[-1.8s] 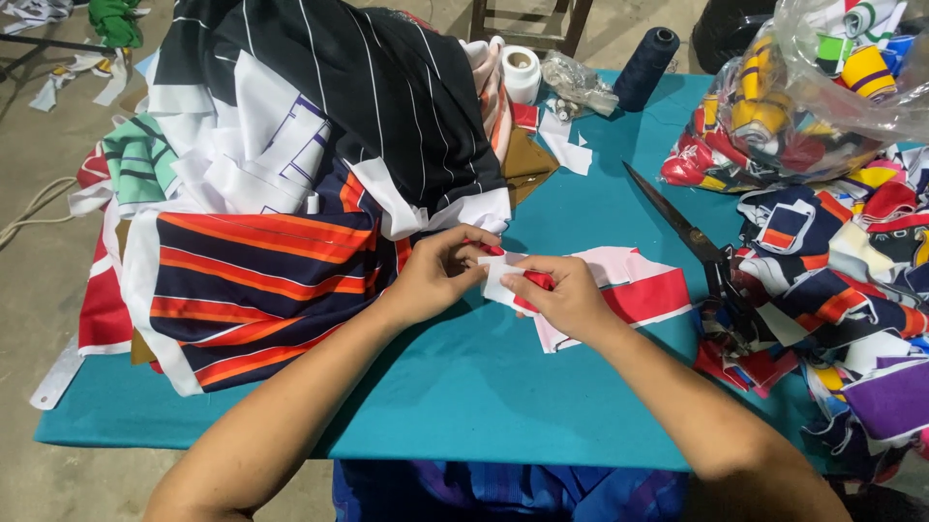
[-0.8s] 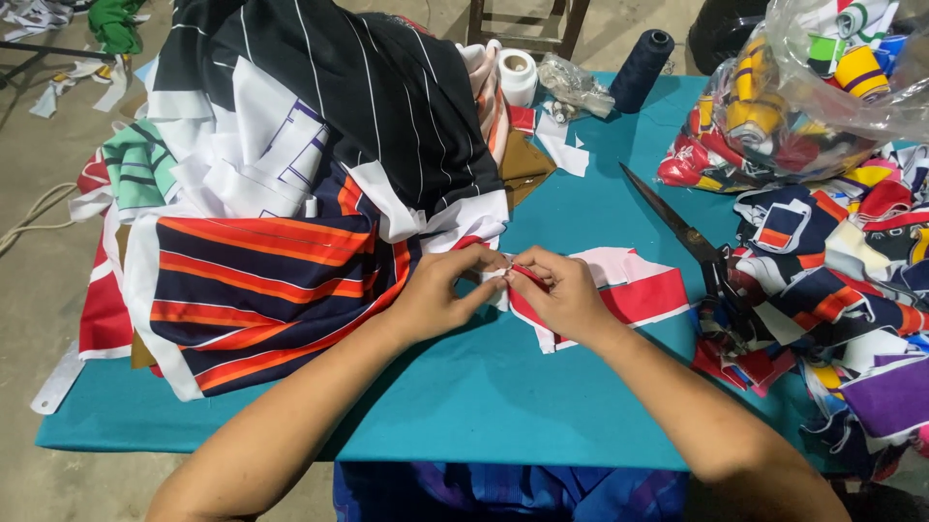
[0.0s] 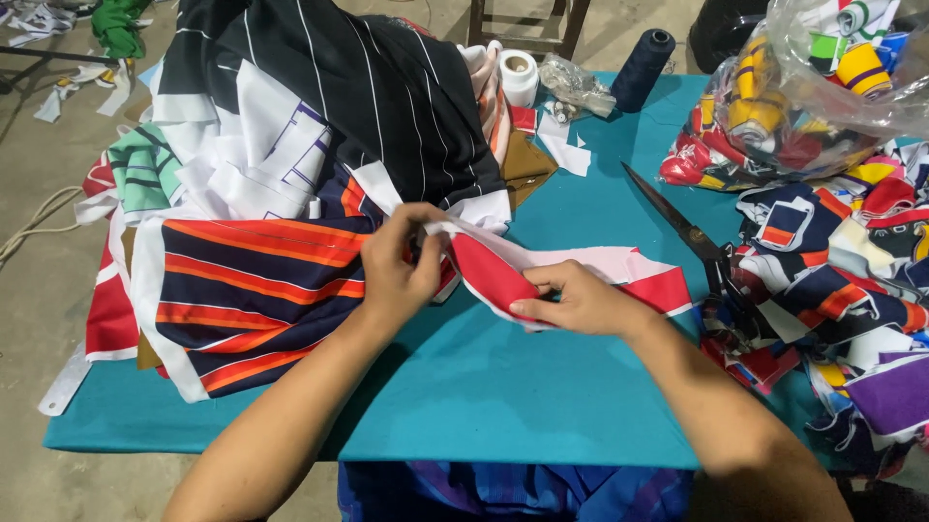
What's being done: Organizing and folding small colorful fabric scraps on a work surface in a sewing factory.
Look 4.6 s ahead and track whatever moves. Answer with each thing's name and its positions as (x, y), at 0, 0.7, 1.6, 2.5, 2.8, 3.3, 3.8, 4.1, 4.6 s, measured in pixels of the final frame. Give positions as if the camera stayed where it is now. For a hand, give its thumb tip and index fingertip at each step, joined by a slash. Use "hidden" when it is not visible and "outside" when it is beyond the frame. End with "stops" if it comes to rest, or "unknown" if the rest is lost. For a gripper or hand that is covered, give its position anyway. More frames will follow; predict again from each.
red fabric strip with white edges: (552, 280) (540, 281) (549, 283) (565, 271) (550, 271) (567, 262) (550, 295) (562, 316) (564, 304)
left hand: (435, 227)/(445, 219) (408, 213)/(403, 207) (382, 218)/(383, 208) (389, 221)/(390, 212) (388, 224)/(398, 210) (387, 220)/(390, 214) (384, 244)/(392, 232) (404, 274)/(414, 264) (397, 283)/(405, 278)
right hand: (516, 306)/(538, 314) (616, 347)/(602, 327) (700, 345)/(683, 313) (728, 301)/(744, 325) (688, 299)/(703, 318) (711, 302)/(731, 295) (726, 341)/(703, 308) (733, 351)/(723, 361) (754, 319)/(732, 315)

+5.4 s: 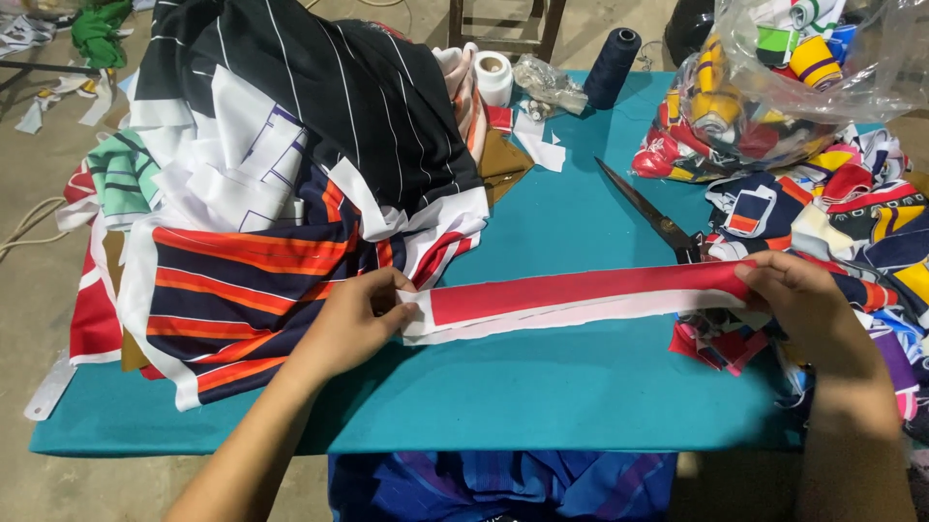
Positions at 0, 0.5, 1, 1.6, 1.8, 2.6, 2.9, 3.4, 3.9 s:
left hand: (413, 307)/(415, 303) (421, 312)/(422, 310) (420, 317)/(420, 316) (436, 331)/(432, 321) (437, 336)/(432, 314) (441, 334)/(444, 329) (433, 332)/(438, 312) (431, 328)/(426, 319) (425, 322)/(422, 314)
right hand: (744, 267)/(731, 277) (724, 275)/(724, 273) (730, 265)/(736, 264) (752, 259)/(730, 259) (758, 271)/(743, 252) (737, 270)/(736, 254) (742, 271)/(729, 256) (741, 264)/(727, 251) (737, 260)/(725, 248)

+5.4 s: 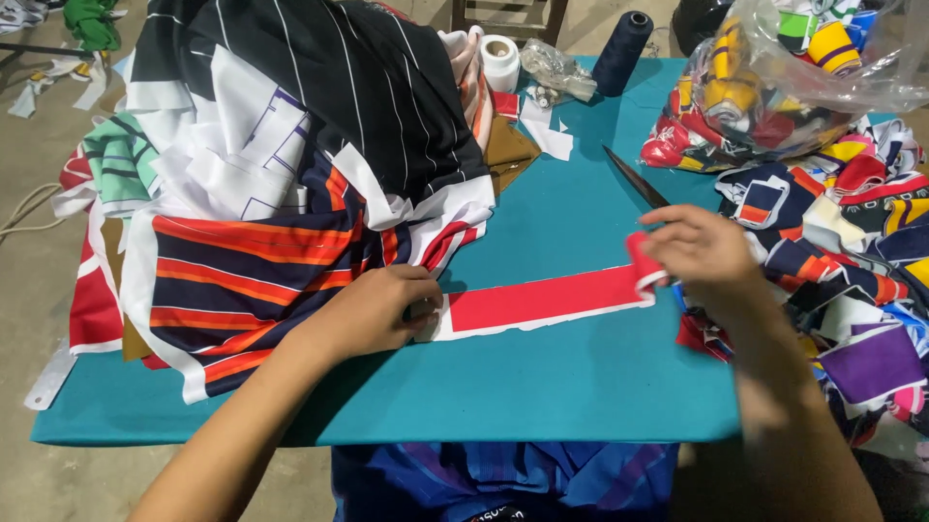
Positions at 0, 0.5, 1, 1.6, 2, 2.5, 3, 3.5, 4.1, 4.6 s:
red fabric strip with white edges: (563, 297) (497, 310) (481, 310) (497, 308) (499, 311) (516, 300) (534, 286) (527, 292) (540, 283) (532, 294)
left hand: (431, 316)/(435, 311) (421, 281)/(423, 269) (426, 310)/(434, 296) (427, 313)/(442, 290) (428, 320)/(435, 301) (448, 324)/(445, 311) (469, 320)/(465, 315) (468, 319)/(465, 309) (541, 357)/(555, 301) (540, 284)/(542, 261)
right hand: (656, 249)/(641, 228) (467, 296)/(449, 277) (515, 280)/(513, 257) (596, 231)/(633, 244) (561, 279)/(583, 292) (569, 259)/(584, 273) (585, 233)/(582, 234) (584, 240)/(580, 226) (546, 233)/(555, 197) (578, 243)/(589, 243)

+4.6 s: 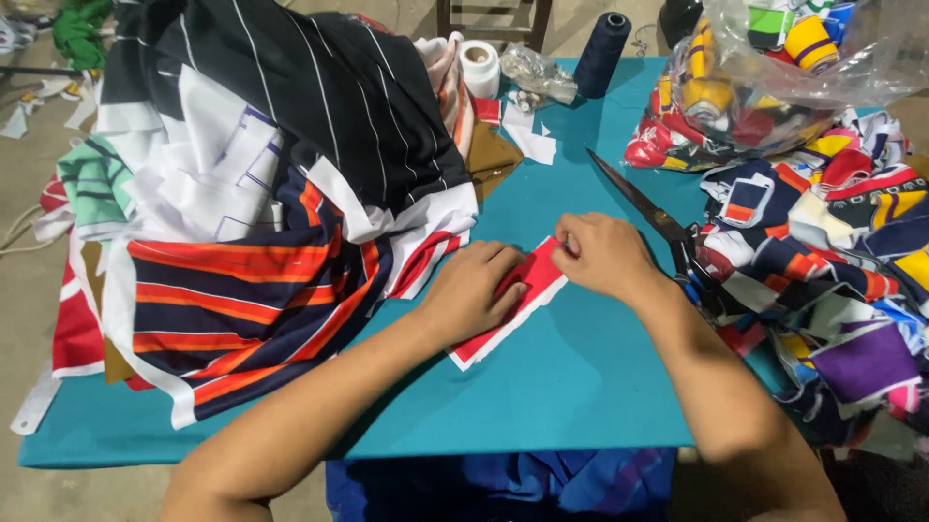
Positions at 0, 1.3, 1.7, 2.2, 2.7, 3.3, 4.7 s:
red fabric strip with white edges: (515, 300) (537, 258) (532, 262) (534, 261) (534, 262) (532, 267) (531, 270)
left hand: (521, 291)/(523, 267) (502, 281)/(503, 286) (496, 304)/(484, 266) (482, 316)/(498, 304) (483, 310)/(493, 306) (484, 319)/(487, 318) (484, 321)/(493, 321)
right hand: (560, 246)/(572, 247) (602, 204)/(596, 202) (590, 208)/(585, 207) (583, 213)/(583, 208) (584, 216)/(584, 209) stops

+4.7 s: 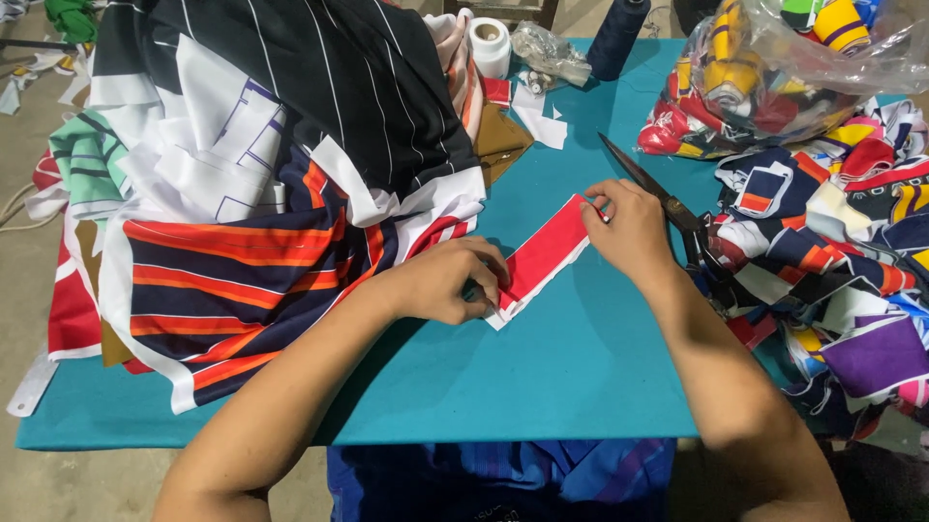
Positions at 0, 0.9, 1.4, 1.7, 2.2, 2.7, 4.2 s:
red fabric strip with white edges: (539, 258) (533, 267) (534, 266) (535, 264) (506, 302) stops
left hand: (491, 309)/(500, 309) (490, 315)/(500, 302) (485, 321)/(488, 321) (504, 304)/(509, 293) (492, 250)/(493, 234) (506, 279)/(505, 263) (516, 271)/(512, 258)
right hand: (589, 208)/(588, 200) (585, 213)/(589, 212) (583, 212)/(588, 212) (588, 210)/(591, 211) (511, 272)/(512, 270) (535, 278)/(530, 245) (643, 337)/(612, 281)

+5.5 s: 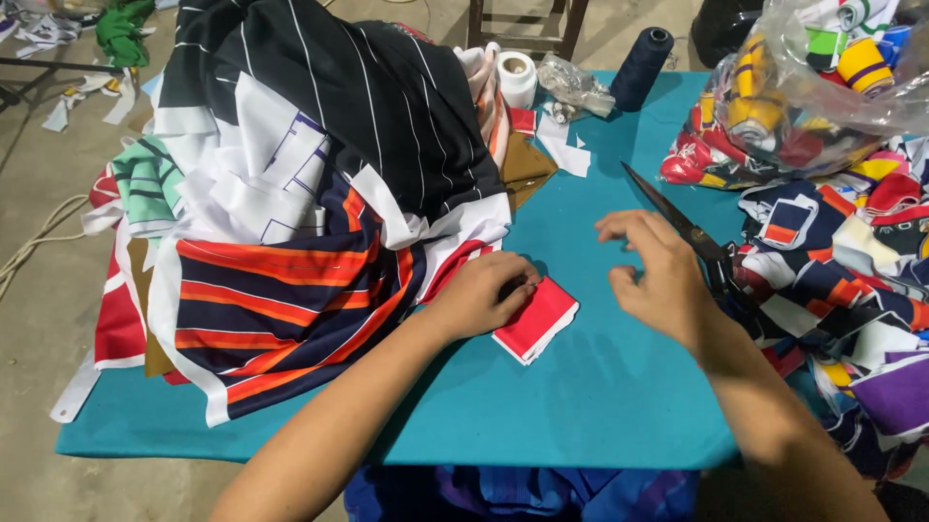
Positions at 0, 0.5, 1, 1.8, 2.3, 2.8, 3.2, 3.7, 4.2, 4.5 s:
red fabric strip with white edges: (534, 319) (533, 319) (535, 320) (532, 321) (531, 322) (530, 322) (539, 292) (542, 277) stops
left hand: (528, 291)/(533, 287) (530, 293)/(533, 285) (528, 295)/(532, 287) (533, 294)/(535, 286) (532, 284)/(533, 272) (539, 299)/(538, 268) (537, 298)/(535, 288) (523, 281)/(529, 265) (516, 274)/(523, 264) (514, 273)/(524, 261)
right hand: (633, 264)/(598, 240) (597, 250)/(579, 241) (572, 244)/(572, 230) (556, 278)/(582, 313) (548, 288)/(543, 266) (550, 293)/(555, 288) (555, 276)/(550, 260) stops

